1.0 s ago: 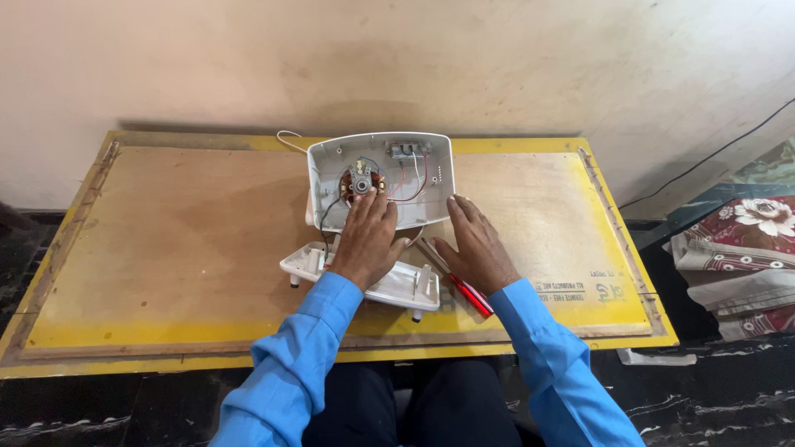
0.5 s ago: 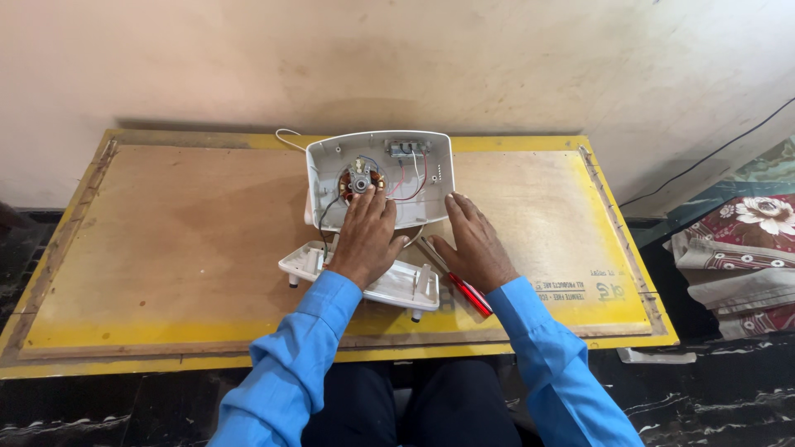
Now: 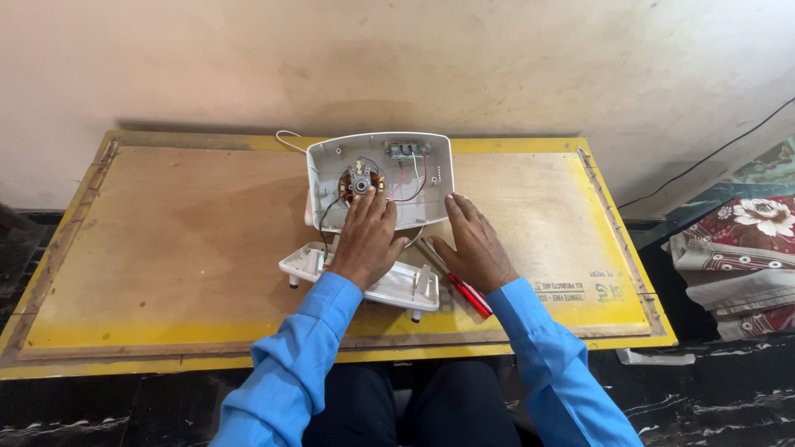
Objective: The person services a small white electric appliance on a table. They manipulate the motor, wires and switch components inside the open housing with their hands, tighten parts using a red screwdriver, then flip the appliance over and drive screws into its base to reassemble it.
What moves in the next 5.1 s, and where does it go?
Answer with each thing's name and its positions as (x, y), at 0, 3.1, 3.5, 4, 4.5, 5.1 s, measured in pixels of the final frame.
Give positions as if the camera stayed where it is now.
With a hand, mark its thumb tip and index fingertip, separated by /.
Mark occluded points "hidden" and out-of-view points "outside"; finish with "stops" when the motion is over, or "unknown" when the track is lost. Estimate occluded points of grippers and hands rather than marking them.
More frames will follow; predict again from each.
white appliance housing with motor: (380, 180) (380, 180) (380, 180) (380, 180) (384, 186) (396, 188)
left hand: (408, 239)/(390, 199) (213, 384)/(245, 333) (232, 238)/(244, 229) (313, 210)/(307, 200) (318, 218)/(323, 211) (328, 223)/(334, 215)
right hand: (434, 240)/(453, 197) (665, 329)/(701, 292) (470, 310)/(465, 281) (479, 220)/(489, 206) (459, 216)/(465, 213) (474, 226)/(479, 222)

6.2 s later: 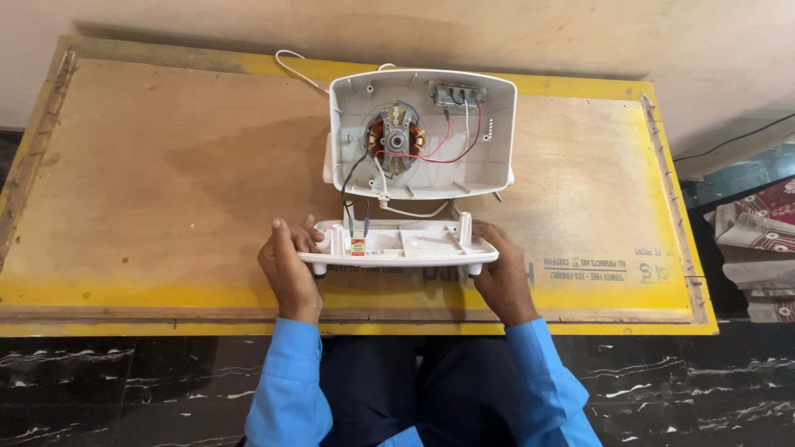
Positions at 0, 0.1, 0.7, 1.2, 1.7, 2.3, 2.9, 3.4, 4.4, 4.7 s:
white appliance housing with motor: (422, 134) (422, 134) (422, 134) (422, 134) (422, 134) (412, 139) stops
red-handled screwdriver: (484, 246) (484, 246) (484, 246) (484, 249) (549, 246) (552, 209) (545, 143) (528, 141) (530, 150) (504, 145)
left hand: (274, 221)/(301, 253) (278, 222)/(306, 253) (277, 220)/(304, 230) (269, 170)/(286, 179) (356, 117)/(356, 85) (392, 79)/(402, 69) (385, 85)/(398, 76) (384, 88)/(396, 81) (388, 89)/(402, 79) (389, 86)/(403, 79)
right hand: (477, 258)/(464, 228) (472, 260)/(463, 228) (492, 258)/(495, 240) (488, 268)/(497, 253) (542, 275)/(556, 256) (549, 239)/(567, 223) (534, 175)/(553, 157) (519, 174)/(538, 155) (524, 188)/(546, 170) (501, 185)/(520, 164)

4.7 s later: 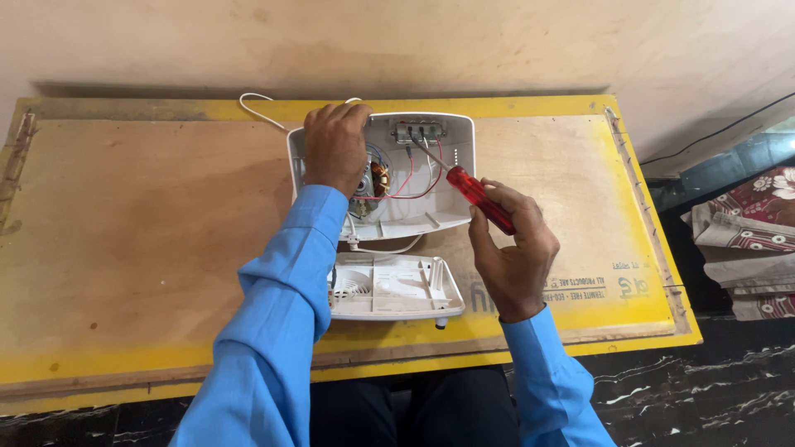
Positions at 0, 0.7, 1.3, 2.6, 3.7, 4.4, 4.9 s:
red-handled screwdriver: (463, 184) (459, 189) (446, 195) (435, 208) (410, 218) (473, 234) (511, 284)
left hand: (358, 117)/(371, 109) (358, 114)/(378, 99) (326, 118)/(326, 83) (320, 147)/(278, 89) (324, 146)/(289, 87) (327, 150)/(286, 93) (306, 183)/(257, 131)
right hand: (475, 209)/(490, 189) (471, 211)/(483, 191) (465, 216)/(478, 194) (453, 221)/(462, 197) (440, 231)/(450, 211) (510, 249)/(524, 231) (532, 306)/(545, 295)

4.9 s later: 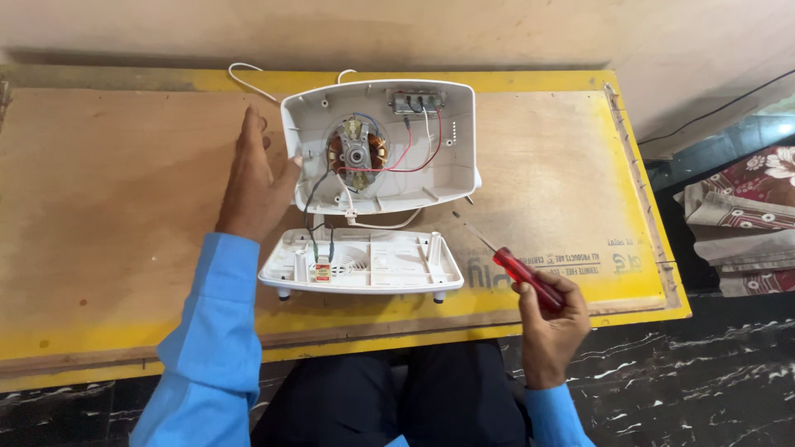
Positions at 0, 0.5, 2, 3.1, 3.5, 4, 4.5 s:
red-handled screwdriver: (507, 261) (473, 253) stops
left hand: (299, 160)/(248, 105) (295, 166)/(254, 108) (278, 270)/(265, 251) (268, 261)/(247, 243) (185, 256)/(180, 244) (246, 151)/(236, 126) (304, 148)/(290, 115)
right hand: (526, 284)/(539, 273) (476, 275)/(489, 268) (435, 283)/(446, 258) (464, 262)/(464, 249) (471, 232)/(468, 220) (473, 174)/(474, 156) (463, 160)/(466, 150)

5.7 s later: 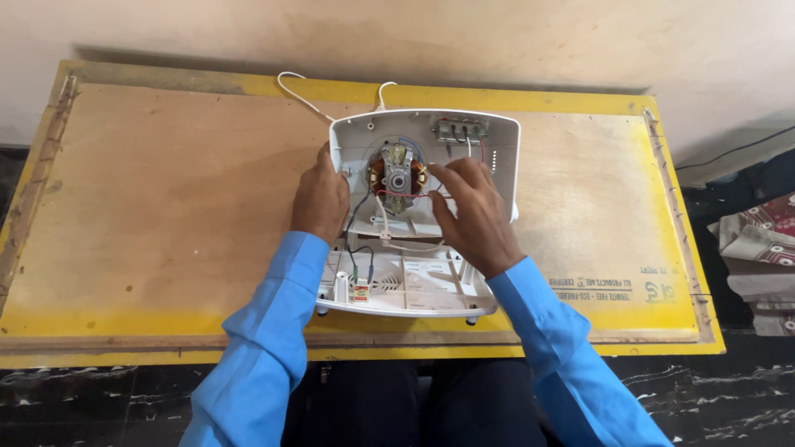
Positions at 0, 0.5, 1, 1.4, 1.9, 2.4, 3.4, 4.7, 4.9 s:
dark red wire with connector: (437, 196) (437, 196) (437, 196) (468, 190) (466, 191) (464, 190) (464, 192) (464, 199) (476, 206)
left hand: (343, 170)/(334, 138) (345, 176)/(338, 142) (350, 185)/(336, 140) (399, 129)/(411, 100) (446, 112)/(435, 113) (443, 110)/(432, 113) (443, 108)/(431, 110) (460, 148)/(463, 134) (467, 199)/(469, 181)
right hand: (437, 195)/(433, 167) (436, 200)/(429, 185) (501, 192)/(498, 181) (483, 158)/(487, 150) (478, 138)/(484, 144) (474, 135)/(482, 137) (473, 136)/(482, 142) (482, 198)/(489, 189) (479, 209)/(487, 200)

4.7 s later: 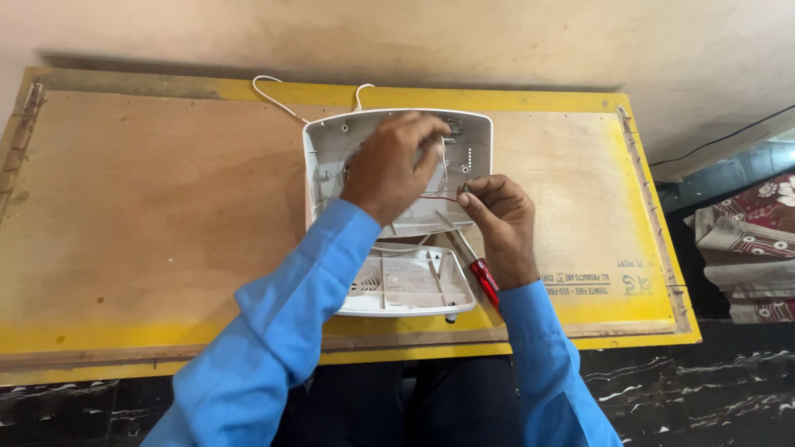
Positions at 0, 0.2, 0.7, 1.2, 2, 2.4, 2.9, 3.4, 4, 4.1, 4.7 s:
red-handled screwdriver: (479, 268) (479, 268) (479, 268) (477, 263) (529, 284) (552, 299) (518, 307) stops
dark red wire with connector: (440, 199) (451, 204) (411, 197) (409, 195) (403, 199) stops
left hand: (438, 149)/(441, 135) (447, 199)/(449, 181) (446, 222)/(451, 211) (440, 230)/(444, 215) (427, 251)/(431, 232) (421, 255)/(418, 244) stops
right hand: (463, 198)/(469, 189) (459, 208)/(467, 199) (458, 224)/(455, 211) (469, 266)/(479, 248) (536, 302)/(549, 290) (575, 328)/(587, 308) (543, 328)/(557, 311) stops

